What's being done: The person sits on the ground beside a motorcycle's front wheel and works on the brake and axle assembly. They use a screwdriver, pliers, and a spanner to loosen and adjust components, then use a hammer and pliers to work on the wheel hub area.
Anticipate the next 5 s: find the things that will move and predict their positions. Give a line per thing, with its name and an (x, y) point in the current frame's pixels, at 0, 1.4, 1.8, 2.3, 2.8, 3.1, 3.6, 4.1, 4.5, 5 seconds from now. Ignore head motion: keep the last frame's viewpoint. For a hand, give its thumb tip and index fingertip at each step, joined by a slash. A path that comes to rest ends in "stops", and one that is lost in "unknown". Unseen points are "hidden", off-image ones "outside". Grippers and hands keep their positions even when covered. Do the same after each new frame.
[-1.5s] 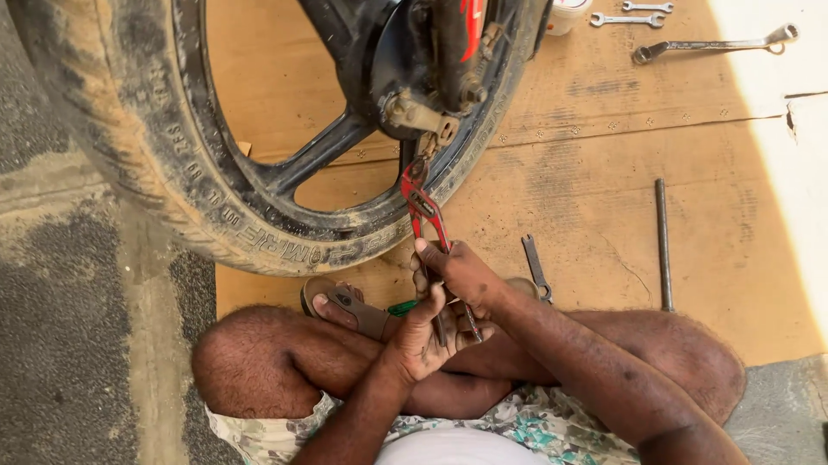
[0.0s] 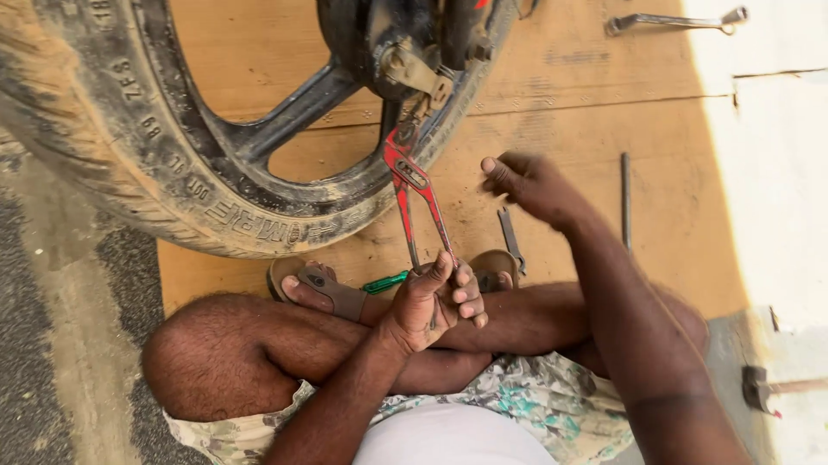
red water-pump pliers: (417, 200) (419, 195) (422, 191) (422, 193) (427, 191) (430, 192) (437, 190) (444, 235) (431, 264) (429, 194)
flat black spanner: (510, 239) (454, 135) (442, 135) (431, 137) (427, 133) (417, 130) (370, 128) (375, 139) (379, 147) (464, 142)
left hand: (440, 252)/(460, 280) (448, 249)/(468, 280) (450, 250)/(475, 279) (449, 250)/(476, 281) (456, 247)/(479, 278) (460, 247)/(481, 278) (467, 247)/(485, 278) (463, 247)/(482, 277) (467, 260)/(472, 286) (457, 249)/(478, 280)
right hand: (485, 171)/(489, 189) (486, 140)/(500, 124) (479, 141)/(495, 127) (469, 141)/(484, 127) (461, 127)/(477, 116) (452, 116)/(471, 108) (399, 100)/(417, 93) (347, 133)/(358, 128) (348, 175)/(360, 167) (517, 151)/(535, 139)

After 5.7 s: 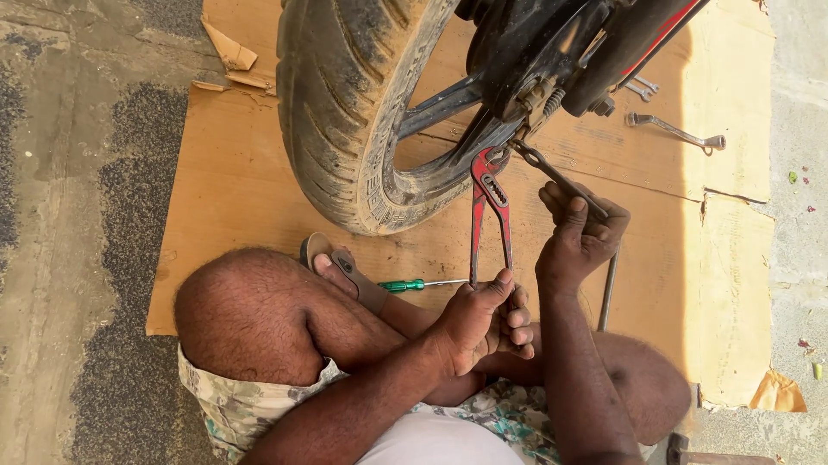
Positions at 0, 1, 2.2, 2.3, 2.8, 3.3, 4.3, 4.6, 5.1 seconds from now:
red water-pump pliers: (490, 209) (489, 208) (489, 209) (489, 209) (493, 211) (492, 213) (472, 233) (470, 224) (457, 220)
flat black spanner: (552, 174) (550, 178) (544, 175) (545, 175) (548, 176) (537, 158) (550, 167) (539, 174) (502, 188)
left hand: (508, 268)/(520, 303) (506, 268)/(519, 302) (503, 264)/(511, 303) (502, 263)/(509, 303) (503, 266)/(511, 304) (500, 269)/(506, 308) (491, 286)/(503, 289) (493, 288)/(509, 280) (489, 286)/(504, 280)
right hand: (580, 200)/(591, 201) (574, 206)/(580, 205) (570, 201)/(577, 202) (569, 201)/(578, 202) (576, 199)/(586, 202) (562, 157)/(573, 155) (576, 185)/(595, 186) (560, 196)/(564, 195) (523, 204)/(521, 205)

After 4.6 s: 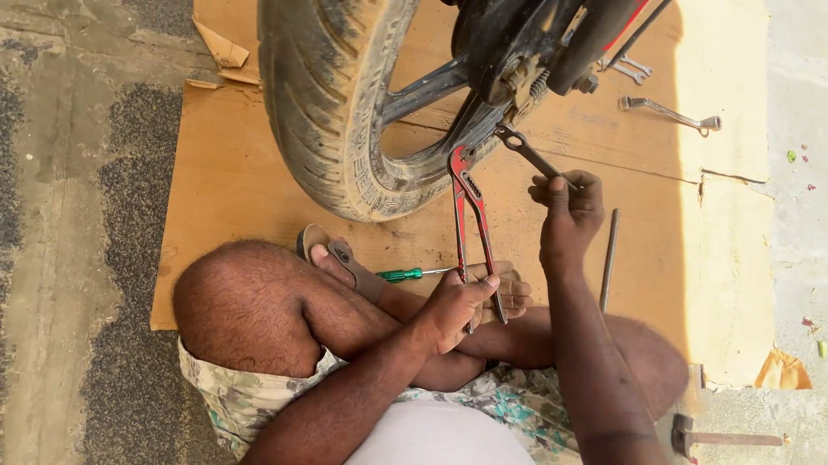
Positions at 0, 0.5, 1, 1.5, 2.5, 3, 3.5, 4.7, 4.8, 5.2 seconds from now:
red water-pump pliers: (471, 213) (457, 210) (457, 232) (454, 237) (481, 253) stops
flat black spanner: (536, 158) (521, 172) (622, 158) (665, 182) (749, 177) (789, 186) (713, 198) (546, 220) (545, 220) (533, 224)
left hand: (494, 276)/(511, 268) (490, 274)/(506, 267) (465, 283)/(458, 290) (455, 261)/(434, 259) (490, 175)/(478, 151) (515, 126)/(500, 117) (514, 130)/(500, 116) (524, 130)/(510, 122) (523, 130)/(510, 125) (530, 127)/(508, 130)
right hand: (558, 178)/(563, 177) (523, 190)/(521, 191) (562, 186)/(549, 178) (521, 200)/(521, 190) (539, 182)/(547, 165) (539, 180)/(564, 148) (531, 187)/(535, 170) (445, 236)/(448, 227) (444, 234)/(446, 227) (441, 240)/(437, 237)

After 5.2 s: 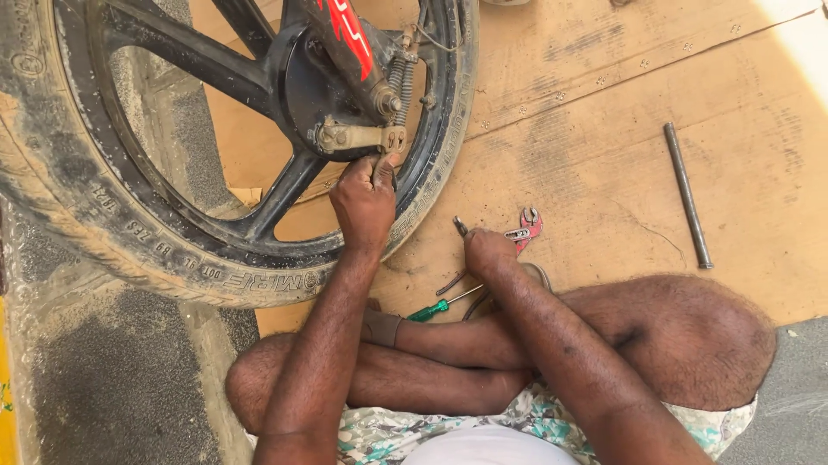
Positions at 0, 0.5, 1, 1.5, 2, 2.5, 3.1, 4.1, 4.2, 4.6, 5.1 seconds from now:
green-handled screwdriver: (440, 306) (440, 306) (403, 317) (405, 207) (399, 181) (409, 185) (381, 207) (379, 185) (376, 183) (386, 179) (391, 175)
left hand: (393, 155)/(385, 168) (392, 165)/(383, 167) (393, 162)/(390, 159) (387, 159)/(378, 155) (389, 162)/(387, 155) (391, 160)/(387, 151) (393, 160)/(393, 153) (394, 169)/(397, 158) (394, 168)/(397, 160) (395, 168)/(398, 162) (394, 168)/(393, 156)
right hand: (476, 249)/(478, 245) (482, 235)/(483, 227) (439, 312)/(430, 307) (446, 216)/(445, 198) (449, 180)/(470, 164) (451, 200)/(463, 177) (418, 217)/(421, 183) (415, 199)/(407, 232) (411, 200)/(398, 226) (434, 186)/(439, 230) (418, 206)/(429, 167)

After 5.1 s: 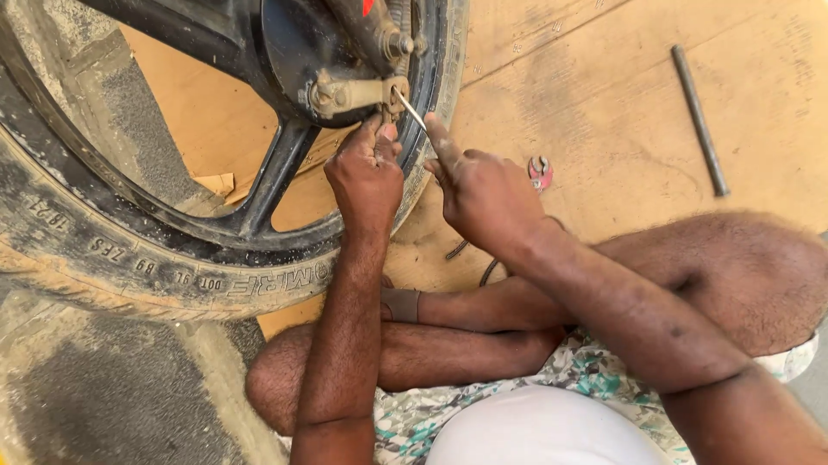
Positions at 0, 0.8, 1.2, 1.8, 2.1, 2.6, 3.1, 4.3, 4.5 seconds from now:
green-handled screwdriver: (422, 125) (418, 141) (437, 132) (477, 136) (478, 131) (470, 138) (461, 124) (467, 153) (501, 124)
left hand: (389, 130)/(385, 117) (397, 128)/(393, 116) stops
right hand: (428, 168)/(432, 122) (421, 161)/(417, 186) (446, 149)/(446, 172) (464, 154)/(468, 124) (467, 151)/(472, 119) (461, 155)/(463, 122) (453, 148)/(444, 117) (459, 171)/(442, 130) (494, 142)/(484, 108)

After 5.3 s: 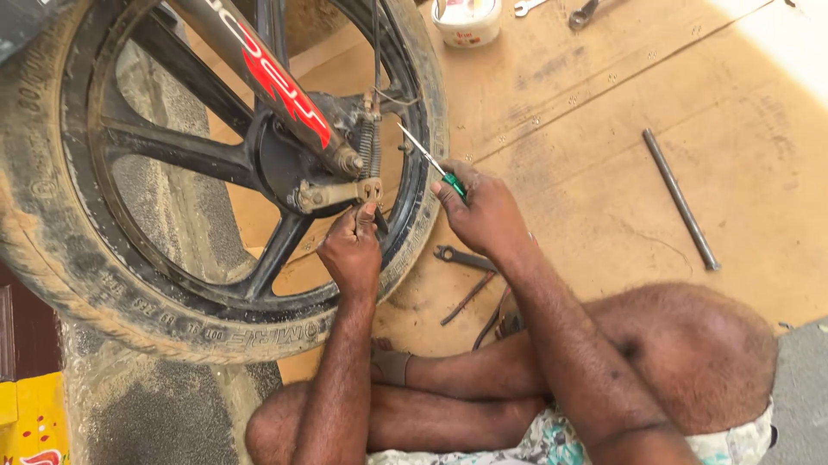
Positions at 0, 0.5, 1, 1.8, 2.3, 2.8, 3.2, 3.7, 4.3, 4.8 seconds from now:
green-handled screwdriver: (444, 174) (404, 117) (401, 133) (400, 117) (395, 112) (388, 106) (401, 110) (394, 132) (375, 151) (408, 111)
right hand: (437, 185)/(446, 165) (392, 128)/(403, 108) (386, 141)/(404, 145) (387, 118)/(382, 89) (380, 113)/(379, 94) (386, 115)/(387, 97) (388, 120)/(391, 110) (375, 137)/(380, 144) (376, 154)/(380, 139) (389, 108)/(385, 80)

